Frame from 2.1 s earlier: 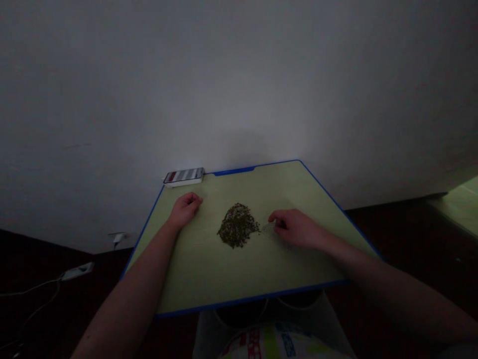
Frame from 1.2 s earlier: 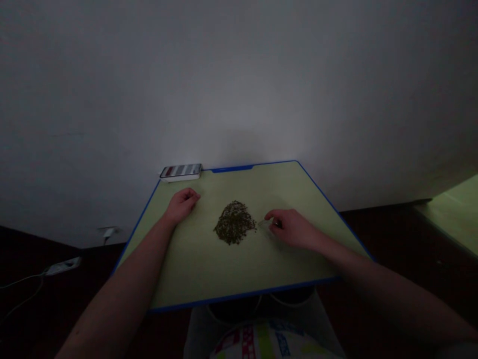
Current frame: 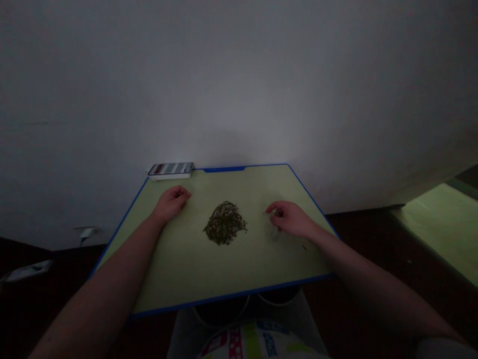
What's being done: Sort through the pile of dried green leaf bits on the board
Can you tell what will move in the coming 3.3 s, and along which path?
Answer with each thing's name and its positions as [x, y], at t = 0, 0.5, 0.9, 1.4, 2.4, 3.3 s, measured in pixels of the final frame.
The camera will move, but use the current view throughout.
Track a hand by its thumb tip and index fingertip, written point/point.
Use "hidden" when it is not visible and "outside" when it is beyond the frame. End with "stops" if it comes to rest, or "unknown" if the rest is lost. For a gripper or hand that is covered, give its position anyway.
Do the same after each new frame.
clear plastic scraper: [273, 224] [270, 224] [269, 222] [258, 204] [253, 210] [270, 200]
left hand: [191, 194]/[188, 196] [187, 183]/[177, 169] [187, 184]/[181, 171] [186, 193]/[184, 186] [177, 190]/[183, 187] [176, 198]/[178, 195]
right hand: [275, 219]/[267, 214] [270, 219]/[263, 214] [269, 217]/[262, 211] [259, 202]/[255, 199] [253, 211]/[252, 214] [273, 202]/[268, 204]

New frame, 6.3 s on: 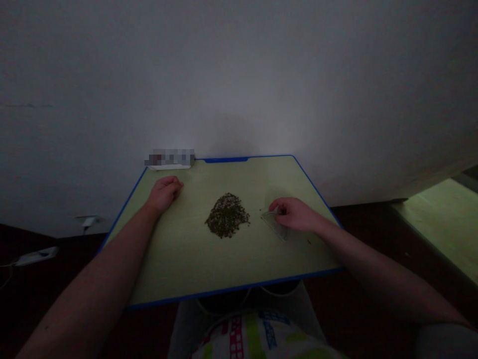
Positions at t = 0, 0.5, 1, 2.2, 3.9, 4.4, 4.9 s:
clear plastic scraper: [274, 220] [264, 223] [261, 227] [231, 269] [265, 226] [274, 227] [267, 226]
right hand: [279, 218]/[270, 214] [268, 220]/[257, 216] [265, 225]/[253, 221] [240, 267]/[225, 263] [270, 234]/[266, 234] [280, 234]/[274, 234] [273, 234]/[269, 234]

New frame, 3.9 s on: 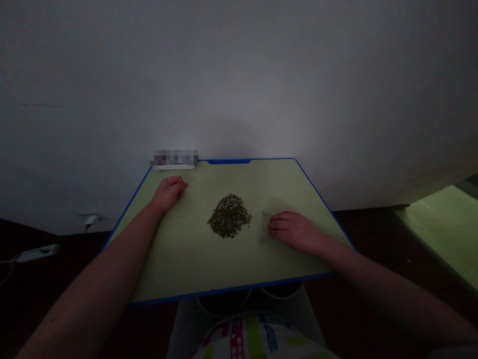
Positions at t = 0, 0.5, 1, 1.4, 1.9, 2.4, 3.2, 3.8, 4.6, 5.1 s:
clear plastic scraper: [267, 227] [276, 228] [269, 228] [282, 230] [285, 232] [275, 227] [279, 183] [267, 214] [278, 216] [273, 210]
right hand: [272, 235]/[268, 235] [282, 236]/[276, 236] [275, 236]/[271, 235] [290, 238]/[282, 238] [295, 241]/[285, 240] [284, 236]/[275, 236] [280, 183]/[277, 183] [269, 210]/[264, 211] [280, 210]/[274, 209] [279, 215]/[275, 222]

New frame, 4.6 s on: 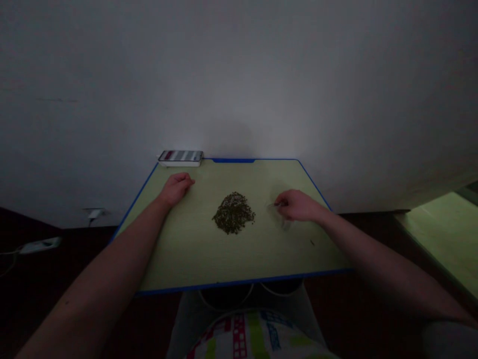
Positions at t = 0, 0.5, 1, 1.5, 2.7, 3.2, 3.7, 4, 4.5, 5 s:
clear plastic scraper: [281, 214] [276, 209] [271, 200] [269, 219] [270, 221] [294, 217] [263, 195] [265, 210] [274, 222] [273, 225]
right hand: [283, 208]/[276, 208] [282, 213]/[278, 220] [270, 198]/[264, 195] [271, 215]/[263, 214] [273, 217]/[266, 216] [296, 214]/[289, 208] [267, 194]/[258, 190] [269, 206]/[257, 203] [278, 218]/[265, 216] [277, 221]/[264, 218]

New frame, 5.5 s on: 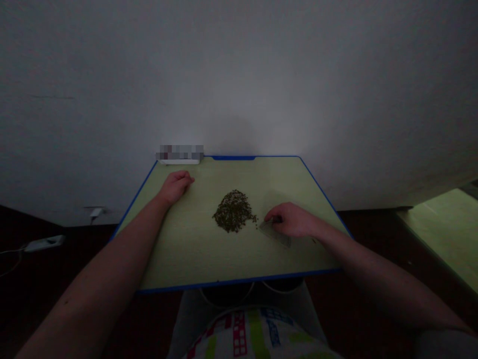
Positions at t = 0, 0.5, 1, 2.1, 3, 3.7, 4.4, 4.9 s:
clear plastic scraper: [275, 229] [279, 225] [272, 224] [288, 216] [283, 203] [270, 216] [271, 222] [268, 222]
right hand: [278, 226]/[264, 225] [285, 223]/[272, 220] [277, 220]/[264, 217] [293, 214]/[282, 209] [287, 202]/[277, 199] [272, 212]/[262, 211] [273, 218]/[263, 217] [272, 219]/[262, 218]

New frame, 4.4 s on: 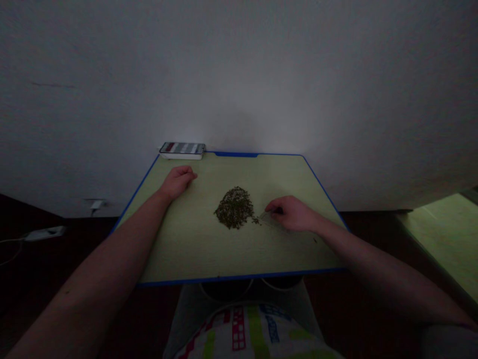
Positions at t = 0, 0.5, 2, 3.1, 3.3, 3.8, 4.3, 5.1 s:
clear plastic scraper: [272, 219] [270, 220] [269, 216] [268, 222] [268, 218] [267, 222] [265, 219] [250, 240]
right hand: [274, 215]/[264, 214] [273, 217]/[263, 216] [272, 214]/[263, 212] [271, 219]/[263, 218] [271, 215]/[262, 213] [271, 220]/[261, 218] [268, 218]/[258, 216] [258, 239]/[254, 242]

